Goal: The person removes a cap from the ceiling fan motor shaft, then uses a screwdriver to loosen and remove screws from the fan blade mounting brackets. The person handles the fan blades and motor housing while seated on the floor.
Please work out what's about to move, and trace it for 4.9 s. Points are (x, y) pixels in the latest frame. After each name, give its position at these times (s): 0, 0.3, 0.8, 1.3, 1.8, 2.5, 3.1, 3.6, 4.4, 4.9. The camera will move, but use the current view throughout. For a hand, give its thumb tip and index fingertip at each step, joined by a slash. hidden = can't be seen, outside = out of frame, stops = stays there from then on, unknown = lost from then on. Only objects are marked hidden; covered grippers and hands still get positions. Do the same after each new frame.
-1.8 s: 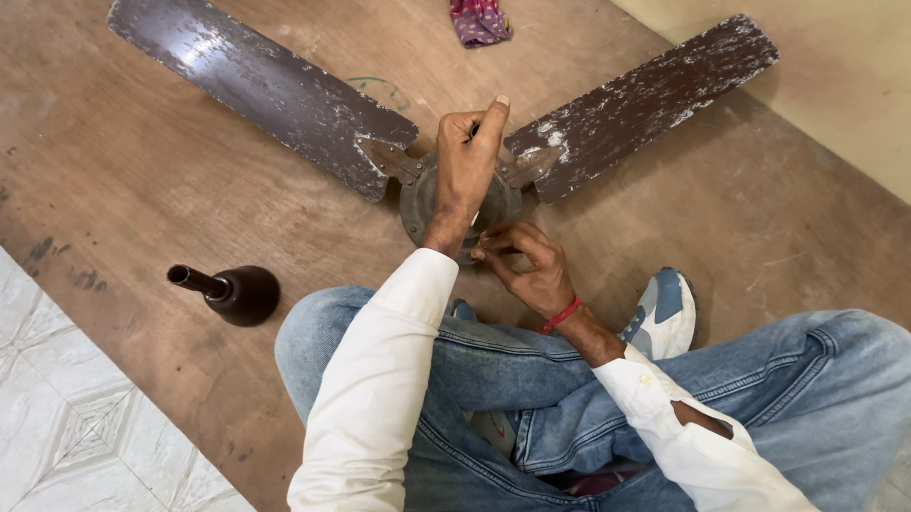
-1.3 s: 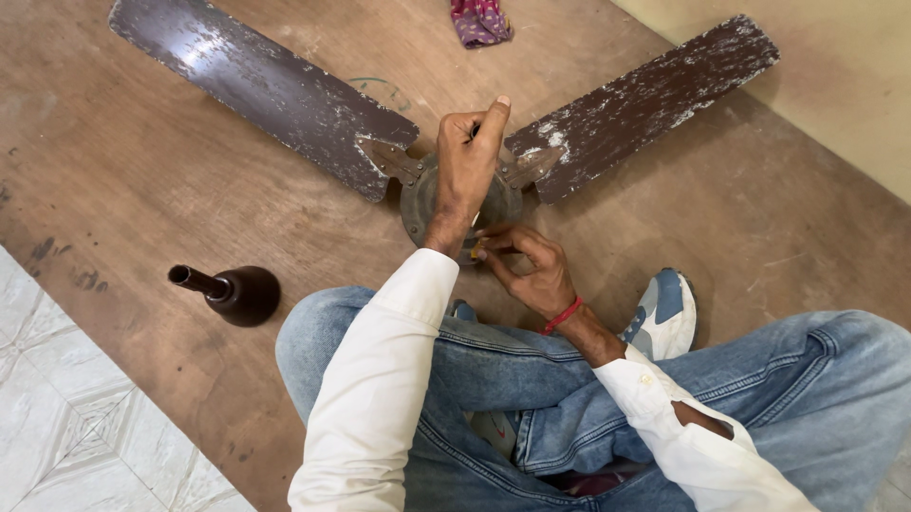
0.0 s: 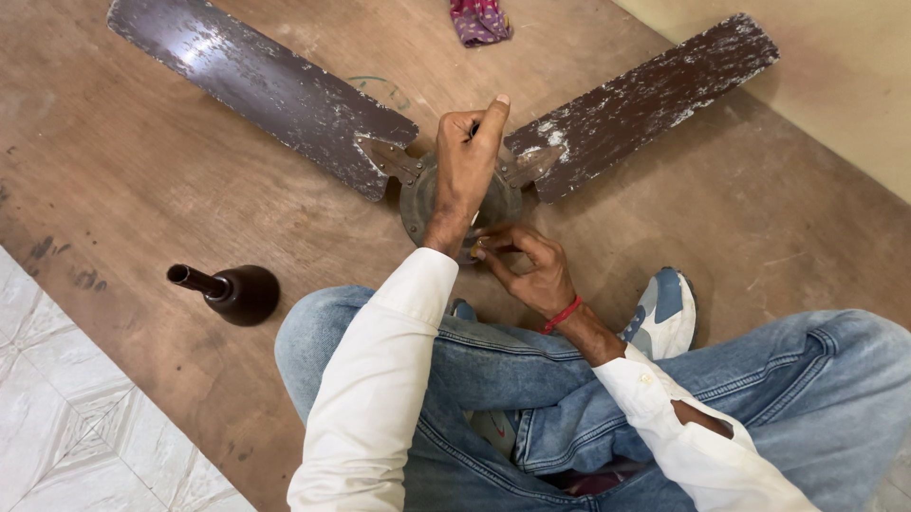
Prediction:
small yellow screwdriver: (478, 247) (480, 246) (479, 244) (478, 248) (480, 245) (478, 246) (475, 255) (500, 251) (678, 189) (638, 195)
ceiling fan with two worn brown blades: (460, 202) (460, 202) (459, 201) (460, 201) (460, 201) (460, 201) (461, 209) (462, 221) (469, 238) (466, 233)
left hand: (500, 95)/(488, 154) (500, 97)/(488, 155) (500, 95)/(485, 154) (499, 95)/(485, 153) (500, 97)/(487, 153) (500, 95)/(486, 152) (502, 106)/(485, 161) (512, 120)/(487, 169) (504, 142)/(487, 180) (509, 139)/(492, 182)
right hand: (480, 256)/(488, 245) (479, 256)/(489, 247) (480, 255)/(490, 249) (479, 256)/(489, 249) (480, 255)/(490, 247) (485, 252)/(492, 244) (485, 253)/(489, 245) (508, 250)/(513, 237) (684, 168)/(699, 146) (644, 193)/(667, 173)

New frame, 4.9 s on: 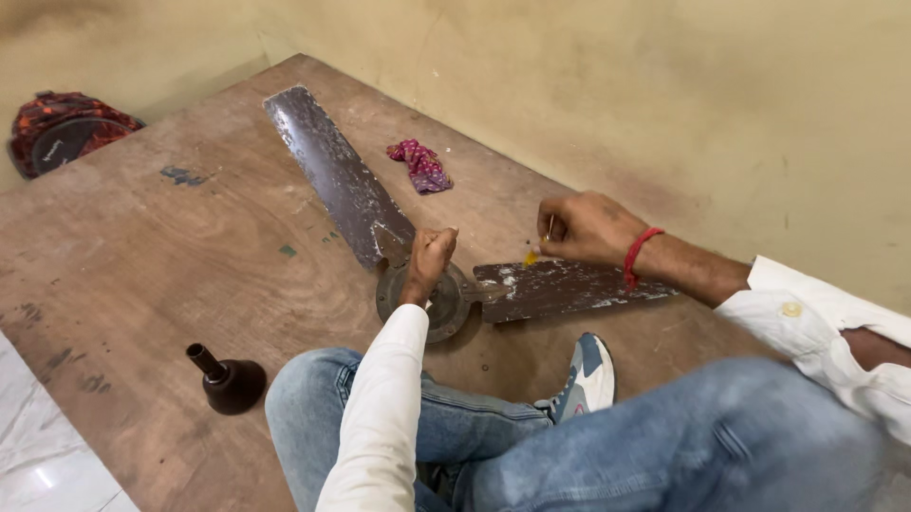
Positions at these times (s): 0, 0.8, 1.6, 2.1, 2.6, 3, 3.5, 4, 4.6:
small yellow screwdriver: (535, 250) (494, 252) (500, 253) (499, 252) hidden hidden hidden hidden hidden
ceiling fan with two worn brown blades: (426, 296) (420, 250) stops
left hand: (454, 227)/(444, 256) (466, 198)/(454, 232) (471, 200)/(462, 237) (473, 198)/(465, 237) (475, 200)/(465, 235) (481, 203)/(470, 237) (476, 198)/(472, 233) (471, 193)/(468, 229) (467, 194)/(475, 225)
right hand: (538, 248)/(551, 236) (506, 251)/(507, 249) (503, 254)/(499, 250) (502, 252)/(502, 248) (508, 255)/(512, 250) (520, 262)/(524, 262) (528, 257)/(528, 258) (521, 250)/(514, 246) (517, 252)/(500, 240)

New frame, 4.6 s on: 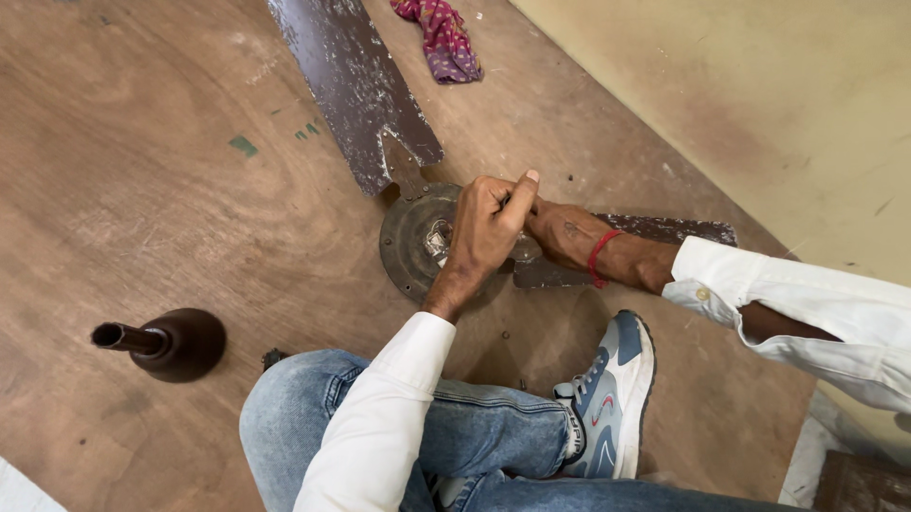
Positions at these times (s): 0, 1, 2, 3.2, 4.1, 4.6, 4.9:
small yellow screwdriver: hidden hidden hidden (622, 250) (617, 340) (608, 290) (605, 292)
ceiling fan with two worn brown blades: (443, 243) (440, 242) (438, 242) (475, 287) (453, 289) (458, 281) (442, 276)
left hand: (533, 173)/(527, 214) (528, 171)/(504, 217) (529, 169)/(513, 212) (507, 198)/(485, 240) (475, 207)/(455, 245) (480, 204)/(462, 248) (450, 162)/(434, 206)
right hand: (542, 233)/(522, 213) (522, 230)/(513, 218) (523, 223)/(517, 212) (627, 258)/(617, 246) (614, 329)/(625, 317) (599, 300)/(602, 286) (605, 295)/(607, 282)

